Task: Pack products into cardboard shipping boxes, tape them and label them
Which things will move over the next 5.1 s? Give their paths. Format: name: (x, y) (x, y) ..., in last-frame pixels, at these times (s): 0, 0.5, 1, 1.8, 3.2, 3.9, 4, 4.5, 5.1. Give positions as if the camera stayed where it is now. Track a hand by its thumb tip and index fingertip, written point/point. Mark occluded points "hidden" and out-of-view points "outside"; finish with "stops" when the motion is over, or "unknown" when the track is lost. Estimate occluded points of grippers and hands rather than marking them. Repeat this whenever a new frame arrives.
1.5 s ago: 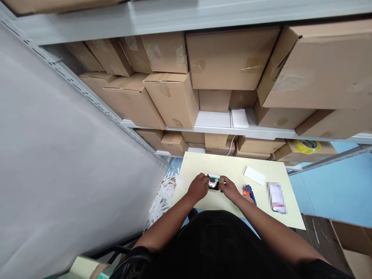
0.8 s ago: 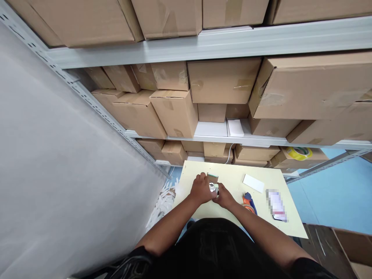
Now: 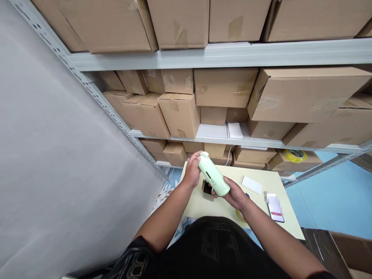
small green and white product box: (208, 190) (208, 190) (208, 190) (208, 190) (208, 190) (208, 190) (208, 190) (211, 189) (215, 189)
mint green bottle: (213, 175) (225, 172) (230, 179) (209, 183) (213, 187) (221, 174) (227, 176) (211, 181) (213, 188)
left hand: (200, 157)/(202, 152) (224, 168)/(218, 159) (232, 172)/(226, 169) (213, 178)/(209, 170) (211, 177)/(215, 170) (205, 172)/(204, 171) (204, 179)/(200, 174) (204, 188)/(204, 186) (207, 192)/(208, 190)
right hand: (224, 176)/(214, 178) (236, 184)/(225, 179) (240, 187)/(228, 184) (212, 191)/(212, 184) (227, 171)/(221, 168) (229, 162)/(233, 154) (232, 164)/(238, 156) (217, 175)/(223, 168) (212, 192)/(213, 184)

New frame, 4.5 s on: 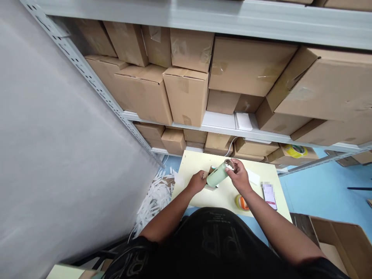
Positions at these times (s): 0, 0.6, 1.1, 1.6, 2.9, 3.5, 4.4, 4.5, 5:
small green and white product box: (212, 180) (216, 180) (218, 180) (215, 177) (216, 180) (216, 180) (214, 182) (212, 180) (195, 158)
left hand: (207, 179)/(207, 177) (210, 183)/(211, 181) (214, 183)/(213, 179) (213, 183)/(213, 162) (212, 185)/(215, 182) (212, 185)/(215, 180) (215, 196)/(210, 180) (214, 192)/(209, 178) (195, 166)/(193, 157)
right hand: (226, 168)/(231, 161) (215, 184)/(217, 175) (225, 185)/(226, 179) (223, 187)/(223, 182) (222, 182)/(223, 181) (223, 182)/(224, 182) (221, 194)/(215, 185) (219, 191)/(213, 183) (198, 167)/(196, 162)

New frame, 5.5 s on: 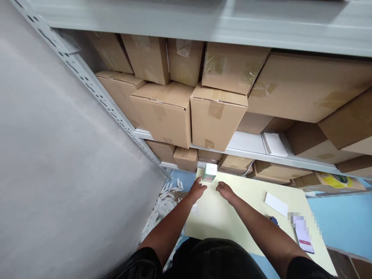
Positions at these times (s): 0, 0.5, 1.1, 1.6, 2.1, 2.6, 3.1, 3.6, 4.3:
left hand: (206, 187)/(203, 178) (213, 235)/(209, 230) outside unknown
right hand: (216, 189)/(215, 184) (244, 221)/(240, 218) outside unknown

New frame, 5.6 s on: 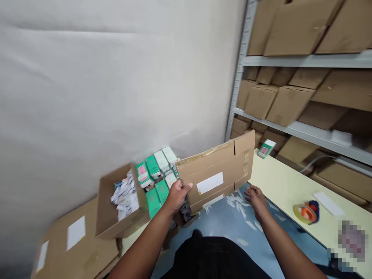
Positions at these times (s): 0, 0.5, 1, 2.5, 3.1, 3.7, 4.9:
brown cardboard shipping box: (216, 174) (257, 171) (289, 167) (293, 168) (296, 167) (293, 169) (291, 167)
left hand: (192, 183)/(192, 178) (232, 155)/(233, 154) (258, 152)/(258, 149) (274, 159)/(276, 159) (289, 154)/(294, 145) (280, 157)/(283, 156) (283, 154)/(278, 154)
right hand: (246, 187)/(249, 186) (303, 184)/(303, 185) (332, 190)/(330, 188) (324, 176)/(324, 176) (311, 183)/(326, 183) (316, 182)/(315, 180) unknown

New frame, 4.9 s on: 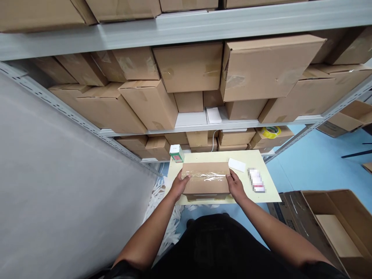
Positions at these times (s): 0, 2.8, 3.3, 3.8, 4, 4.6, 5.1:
brown cardboard shipping box: (206, 181) (207, 182) (206, 180) (205, 178) (205, 177) (206, 178) (198, 186)
orange and blue tape dispenser: (234, 189) (234, 189) (234, 189) (234, 189) (234, 189) (240, 181) (208, 170)
left hand: (191, 174)/(189, 169) (189, 177)/(187, 170) (189, 175)/(187, 169) (190, 173)/(187, 167) (190, 174)/(187, 168) (191, 174)/(186, 167) (195, 176)/(200, 174)

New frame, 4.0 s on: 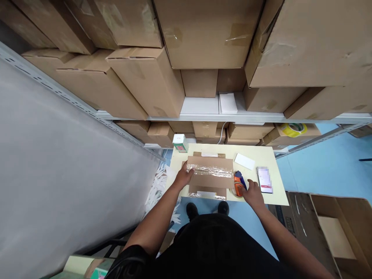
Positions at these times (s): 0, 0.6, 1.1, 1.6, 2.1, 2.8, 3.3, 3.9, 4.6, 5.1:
brown cardboard shipping box: (210, 175) (211, 177) (202, 186) (195, 190) (195, 190) (199, 189) (204, 189) (215, 184) stops
orange and blue tape dispenser: (239, 184) (248, 183) (203, 178) (191, 181) (190, 183) (194, 182) (204, 183) (271, 185) (258, 194) (250, 195)
left hand: (194, 169)/(191, 161) (195, 169)/(189, 160) (200, 173)/(205, 170) (198, 166)/(200, 170) (184, 168)/(187, 167) (193, 175)/(192, 164) (203, 186)/(199, 168) stops
right hand: (241, 185)/(246, 180) (251, 183)/(251, 180) (224, 173)/(221, 160) (216, 175)/(213, 162) (220, 176)/(214, 163) (221, 176)/(215, 164) (226, 177)/(218, 163) (271, 182)/(266, 168) (251, 186)/(247, 180) (254, 189)/(252, 190)

